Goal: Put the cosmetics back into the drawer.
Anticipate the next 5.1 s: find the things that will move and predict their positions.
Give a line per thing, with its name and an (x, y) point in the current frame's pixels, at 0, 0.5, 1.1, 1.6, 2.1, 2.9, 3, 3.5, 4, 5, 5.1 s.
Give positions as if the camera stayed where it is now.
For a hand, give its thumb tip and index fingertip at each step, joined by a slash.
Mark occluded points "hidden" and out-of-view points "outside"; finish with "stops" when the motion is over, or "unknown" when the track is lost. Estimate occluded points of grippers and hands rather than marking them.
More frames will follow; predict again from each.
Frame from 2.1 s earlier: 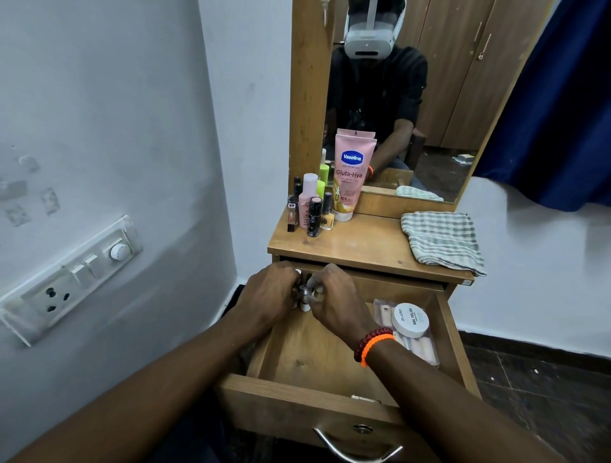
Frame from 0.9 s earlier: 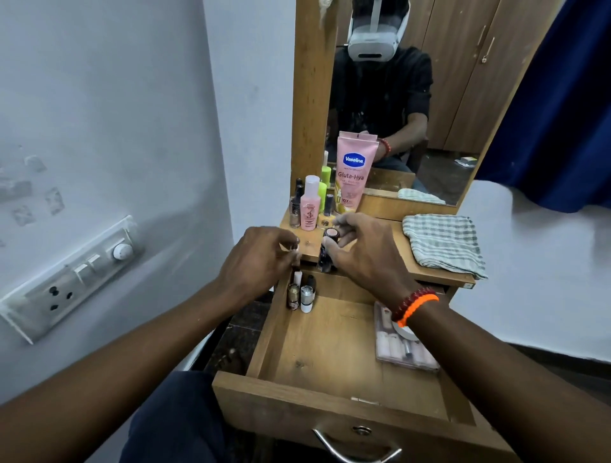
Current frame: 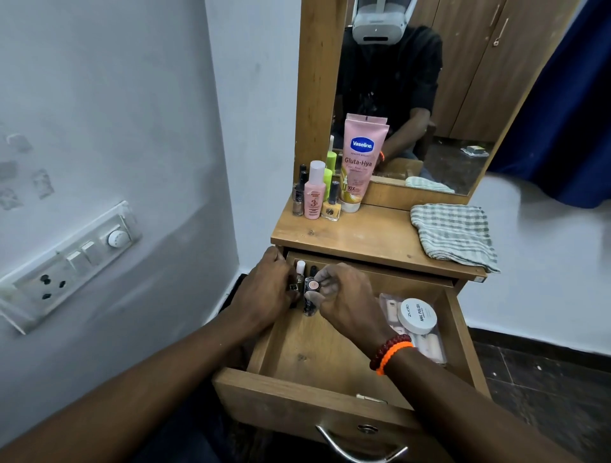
lime green bottle: (327, 181) (327, 181) (327, 181) (327, 181) (327, 181) (327, 181) (327, 181) (332, 185) (324, 193) (338, 189) (346, 184)
mauve nail polish: (298, 201) (298, 201) (292, 206) (291, 312) stops
yellow nail polish: (331, 204) (331, 204) (333, 208) (336, 290) (314, 319) (314, 312) stops
left hand: (297, 292)/(293, 283) (294, 202)/(292, 178) (295, 201)/(289, 193) (290, 305)/(293, 301) (288, 308)/(292, 301) (286, 184)/(292, 163) (288, 178)/(300, 156) (296, 183)/(297, 174) (302, 188)/(304, 179) (299, 181)/(299, 174) (294, 176)/(293, 169)
right hand: (307, 293)/(315, 283) (345, 207)/(346, 195) (336, 193)/(341, 195) (338, 268)/(340, 271) (317, 304)/(318, 308) (350, 184)/(344, 157) (348, 184)/(335, 152) (331, 189)/(344, 178) (329, 193)/(318, 158) (334, 198)/(342, 193) (344, 198)/(351, 190)

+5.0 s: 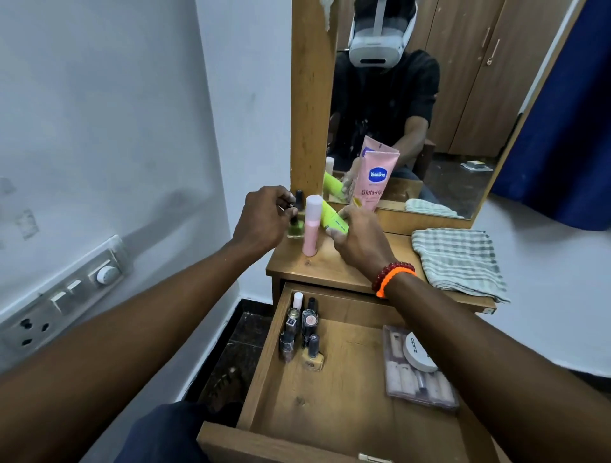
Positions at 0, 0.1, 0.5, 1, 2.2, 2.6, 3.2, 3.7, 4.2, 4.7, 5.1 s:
lime green bottle: (333, 220) (341, 215) (362, 273) (329, 370) (319, 371) stops
green nail polish: (295, 224) (292, 222) (274, 263) (289, 343) (287, 363) stops
beige nail polish: (300, 200) (300, 200) (300, 200) (300, 200) (300, 200) (292, 207) (282, 215) (273, 331) (279, 392) stops
small pink lip balm: hidden hidden hidden hidden hidden hidden (330, 218) (339, 333) (309, 396) stops
left hand: (294, 210)/(294, 204) (289, 206)/(287, 199) (274, 239)/(271, 234) (298, 331)/(298, 320) (276, 230)/(278, 223) (299, 204)/(298, 197) (277, 193)/(277, 184) (276, 303)/(277, 296) (280, 377)/(288, 366) (290, 379)/(292, 359) (289, 299)/(288, 296)
right hand: (330, 227)/(339, 222) (341, 227)/(348, 218) (350, 293)/(367, 274) (322, 395)/(335, 371) (346, 221)/(336, 203) (321, 208)/(319, 188) (329, 218)/(331, 220) (340, 336)/(346, 328) (307, 401)/(313, 394) (308, 404)/(311, 398) (319, 315)/(331, 306)

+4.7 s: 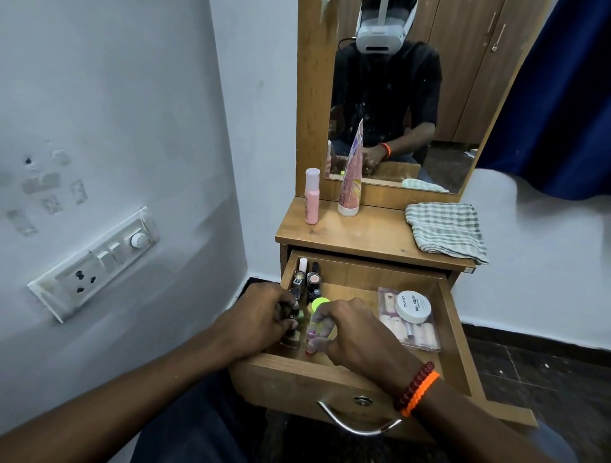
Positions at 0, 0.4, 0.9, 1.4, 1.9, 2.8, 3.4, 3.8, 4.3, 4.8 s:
pink Vaseline tube: (351, 173) (351, 173) (351, 173) (351, 173) (351, 173) (351, 173) (358, 172) (367, 167) (410, 309) (404, 363)
pink bottle with white cap: (311, 197) (311, 197) (313, 193) (363, 238) hidden hidden (365, 309) stops
left hand: (297, 320)/(299, 306) (297, 256)/(295, 254) (323, 213)/(312, 207) (375, 266)/(349, 262) (374, 327)/(376, 316) (374, 304)/(373, 294) (363, 208)/(350, 197) (364, 210)/(347, 189) (363, 325)/(371, 292) (369, 354)/(372, 343)
right hand: (313, 339)/(315, 333) (322, 263)/(331, 257) (314, 182)/(320, 171) (367, 214)/(371, 216) (381, 295)/(381, 299) (385, 271)/(381, 277) (355, 134)/(368, 150) (382, 160)/(383, 160) (437, 317)/(432, 296) (419, 364)/(415, 356)

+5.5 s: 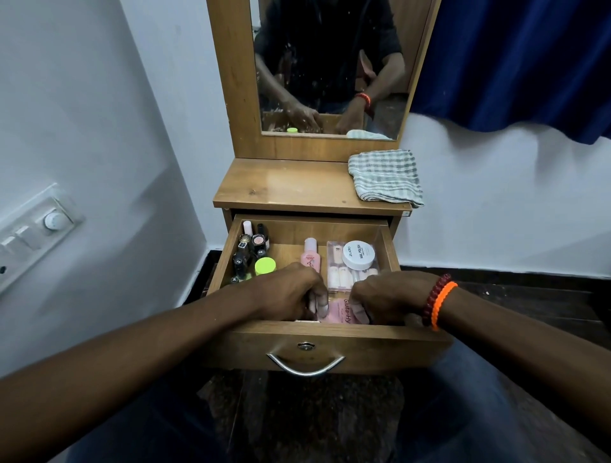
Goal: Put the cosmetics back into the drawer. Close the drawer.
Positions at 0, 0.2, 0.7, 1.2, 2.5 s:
wooden drawer: (307, 301) (307, 301) (307, 301) (307, 304) (312, 248)
pink Vaseline tube: (337, 312) (339, 311) (329, 352) (329, 352) hidden
left hand: (305, 304)/(324, 310) (313, 307)/(325, 303) (300, 316)/(304, 248) (276, 338)/(283, 230) (291, 228)/(282, 166)
right hand: (367, 315)/(358, 313) (367, 316)/(360, 314) (331, 296)/(332, 290) (338, 349)/(313, 249) (332, 235)/(320, 184)

